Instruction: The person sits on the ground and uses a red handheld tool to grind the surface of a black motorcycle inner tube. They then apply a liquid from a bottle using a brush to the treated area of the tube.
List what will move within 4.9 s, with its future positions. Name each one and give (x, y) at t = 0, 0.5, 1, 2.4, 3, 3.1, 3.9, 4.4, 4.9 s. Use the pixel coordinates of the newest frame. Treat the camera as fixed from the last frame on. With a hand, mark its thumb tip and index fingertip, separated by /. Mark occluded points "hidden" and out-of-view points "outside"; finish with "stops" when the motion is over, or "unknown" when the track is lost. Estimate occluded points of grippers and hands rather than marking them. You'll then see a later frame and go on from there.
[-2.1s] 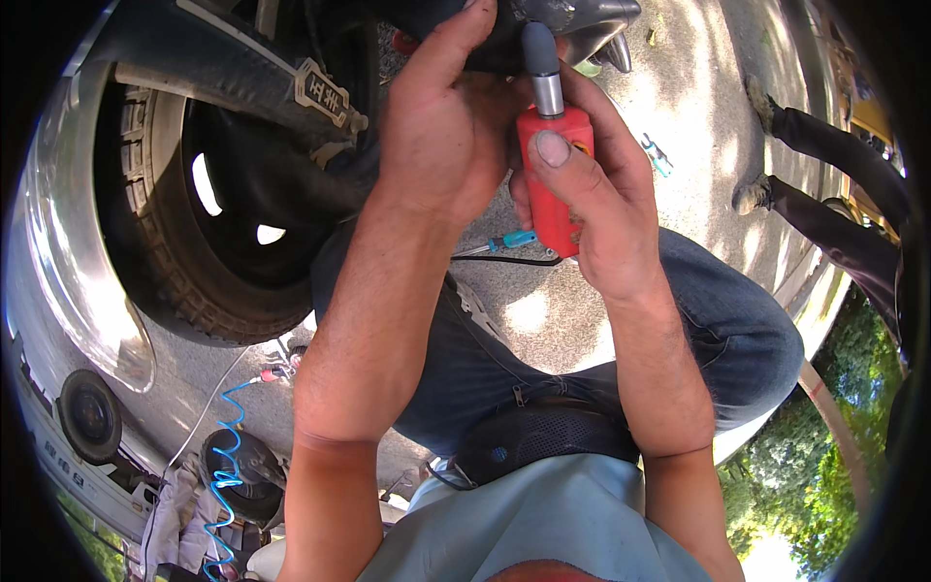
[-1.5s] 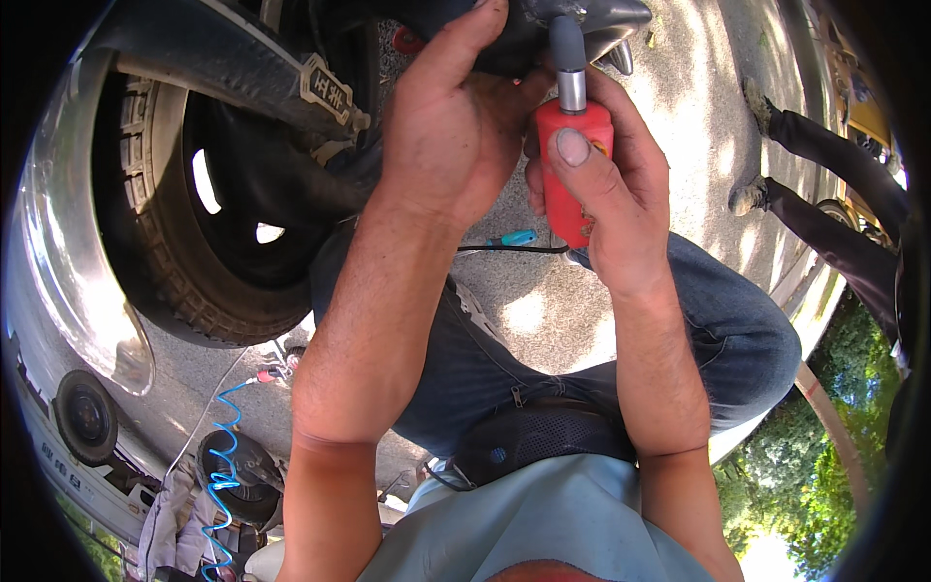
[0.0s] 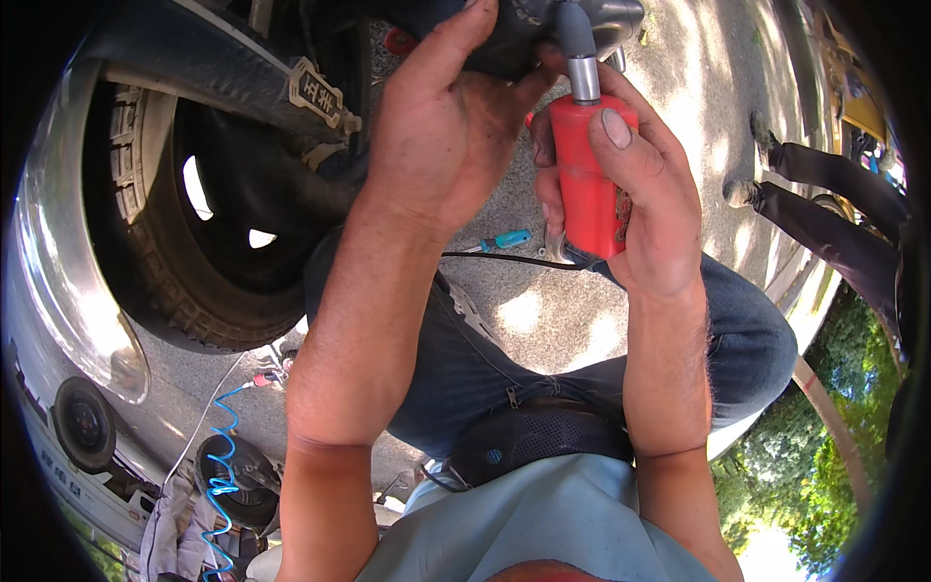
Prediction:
red handheld grinder: (591, 153) (597, 149) (598, 151) (573, 138) (586, 138) (586, 141) (570, 142) (573, 139) (584, 143)
black rubber inner tube: (527, 29) (529, 27) (529, 31) (515, 37) (530, 39) (531, 39) (510, 39) (510, 41) (519, 43)
left hand: outside outside outside (467, 1)/(552, 16) outside outside (473, 0)/(548, 12) outside/(550, 7) outside/(551, 1)
right hand: (610, 105)/(540, 71) (616, 106)/(546, 62) (620, 121)/(559, 64) (521, 153)/(568, 65) (547, 139)/(564, 66) (549, 137)/(567, 63) (529, 137)/(556, 63) (536, 136)/(560, 67) (545, 133)/(557, 68)

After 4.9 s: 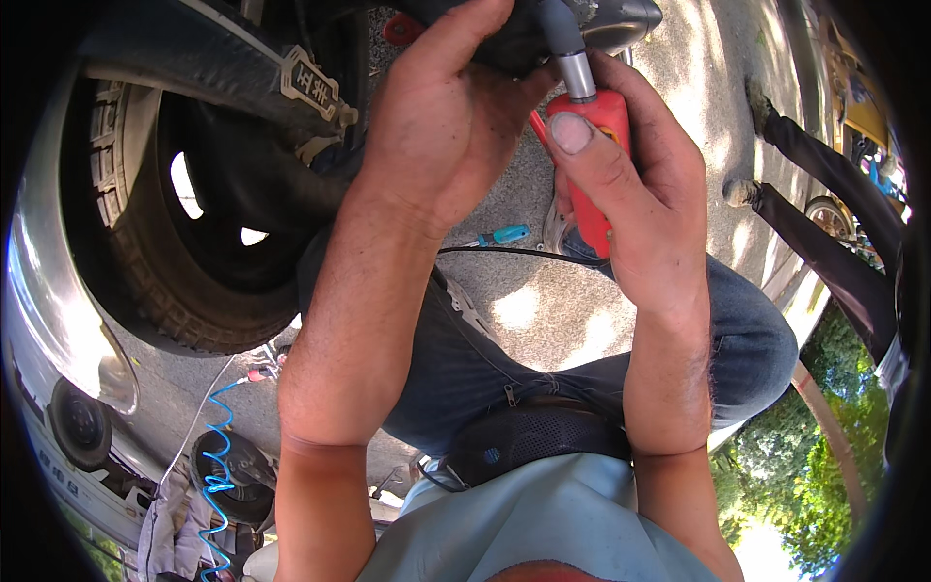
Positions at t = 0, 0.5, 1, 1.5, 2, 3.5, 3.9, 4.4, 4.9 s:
red handheld grinder: (594, 138) (590, 139) (602, 139) (613, 154) (610, 154) (611, 163) (594, 167) (591, 155) (605, 168)
right hand: (555, 127)/(565, 60) (552, 123)/(562, 60) (574, 129)/(576, 61) (621, 123)/(580, 70) (624, 129)/(578, 72) (651, 123)/(568, 75) (584, 137)/(565, 78) (555, 139)/(555, 82) (591, 135)/(567, 87)

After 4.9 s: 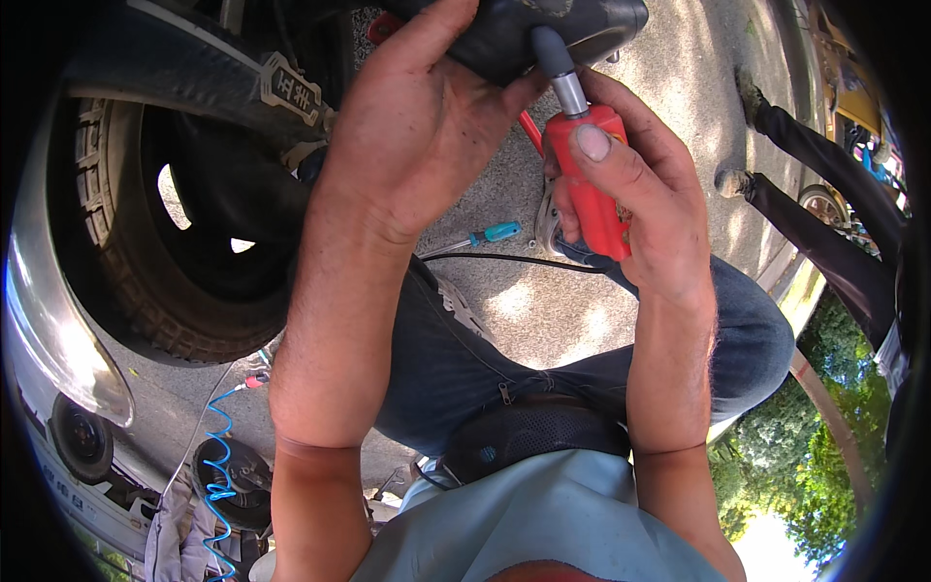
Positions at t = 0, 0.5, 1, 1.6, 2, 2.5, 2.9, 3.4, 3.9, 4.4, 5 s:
red handheld grinder: (591, 163) (606, 149) (572, 128) (592, 137) (615, 128) (598, 153) (611, 134) (588, 143) (581, 143) (602, 149) (601, 147)
right hand: (574, 130)/(551, 82) (630, 112)/(566, 65) (520, 135)/(552, 56) (553, 135)/(567, 77) (607, 101)/(586, 53) (586, 127)/(569, 69) (618, 99)/(575, 51) (560, 141)/(564, 71) (552, 144)/(558, 67) (575, 138)/(572, 69) (587, 136)/(583, 69)

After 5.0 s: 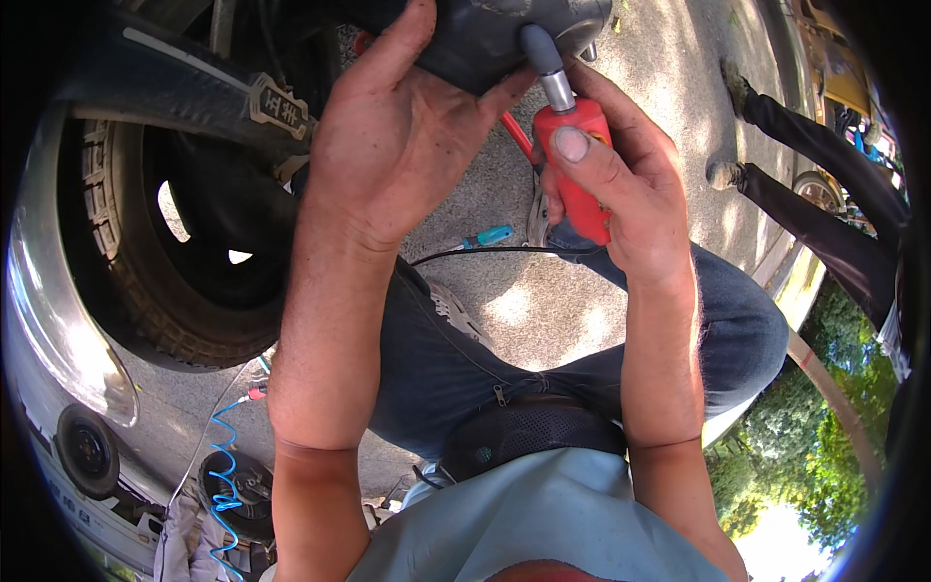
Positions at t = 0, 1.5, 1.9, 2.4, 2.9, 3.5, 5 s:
red handheld grinder: (575, 145) (595, 147) (595, 129) (552, 130) (559, 120) (571, 125) (519, 130)
black rubber inner tube: (484, 38) (486, 38) (484, 34) (470, 30) (474, 35) (486, 37) (466, 31)
right hand: (557, 135)/(555, 71) (600, 113)/(563, 64) (578, 94)/(561, 59) (498, 146)/(525, 70) (512, 117)/(528, 62) (528, 125)/(543, 63) (455, 131)/(555, 37)

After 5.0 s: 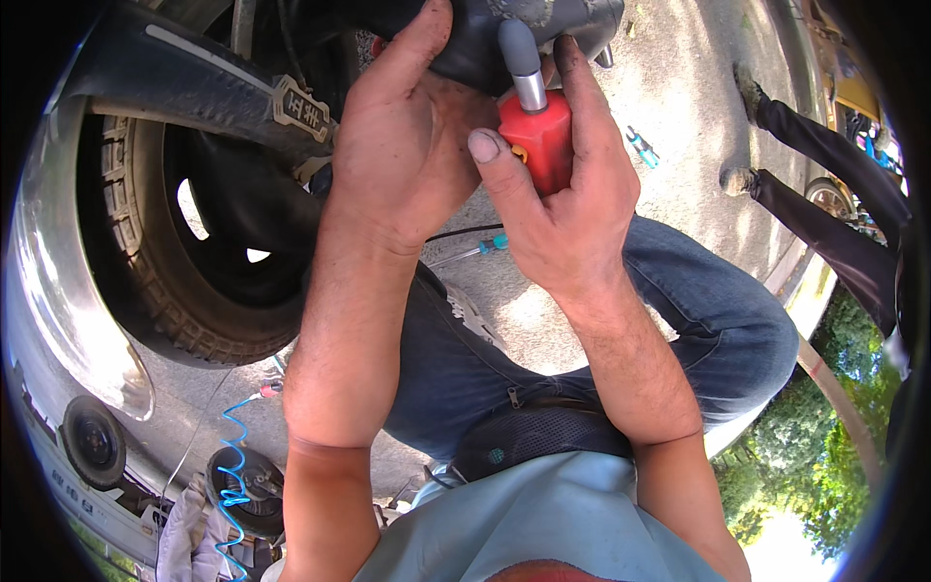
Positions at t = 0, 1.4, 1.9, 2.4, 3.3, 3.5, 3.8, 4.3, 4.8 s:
red handheld grinder: (538, 137) (555, 127) (557, 125) (565, 128) (544, 129) (540, 125) (541, 128) (541, 134) (540, 137)
right hand: (475, 137)/(573, 45) (485, 140)/(570, 53) (488, 135)/(571, 49) (533, 119)/(561, 60) (480, 132)/(553, 47) (476, 130)/(549, 47) (475, 136)/(547, 53) (482, 141)/(544, 61) (485, 138)/(538, 58)

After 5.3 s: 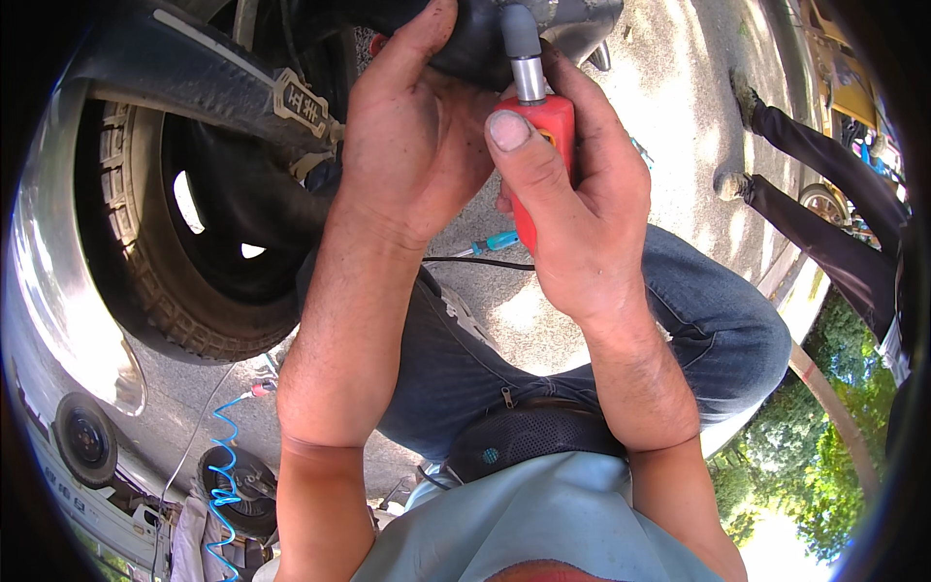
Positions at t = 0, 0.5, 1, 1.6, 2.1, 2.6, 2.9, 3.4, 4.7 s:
red handheld grinder: (538, 134) (535, 169) (523, 156) (525, 149) (525, 162) (520, 145) (580, 174) (530, 208) (458, 224)
black rubber inner tube: (486, 35) (520, 29) (534, 18) (534, 13) (512, 19) (504, 20) (507, 18) (492, 6) (505, 10)
left hand: (427, 3)/(523, 10) (454, 1)/(535, 14) (452, 10)/(528, 34) (445, 12)/(520, 17) (448, 8)/(517, 12) (446, 12)/(523, 20) outside (482, 39)/(504, 23) (445, 22)/(496, 3)
right hand: (490, 126)/(532, 61) (492, 176)/(537, 82) (488, 150)/(540, 69) (501, 145)/(528, 58) (506, 158)/(526, 71) (500, 138)/(527, 53) (601, 150)/(603, 81) (519, 196)/(540, 171) (536, 34)/(547, 3)

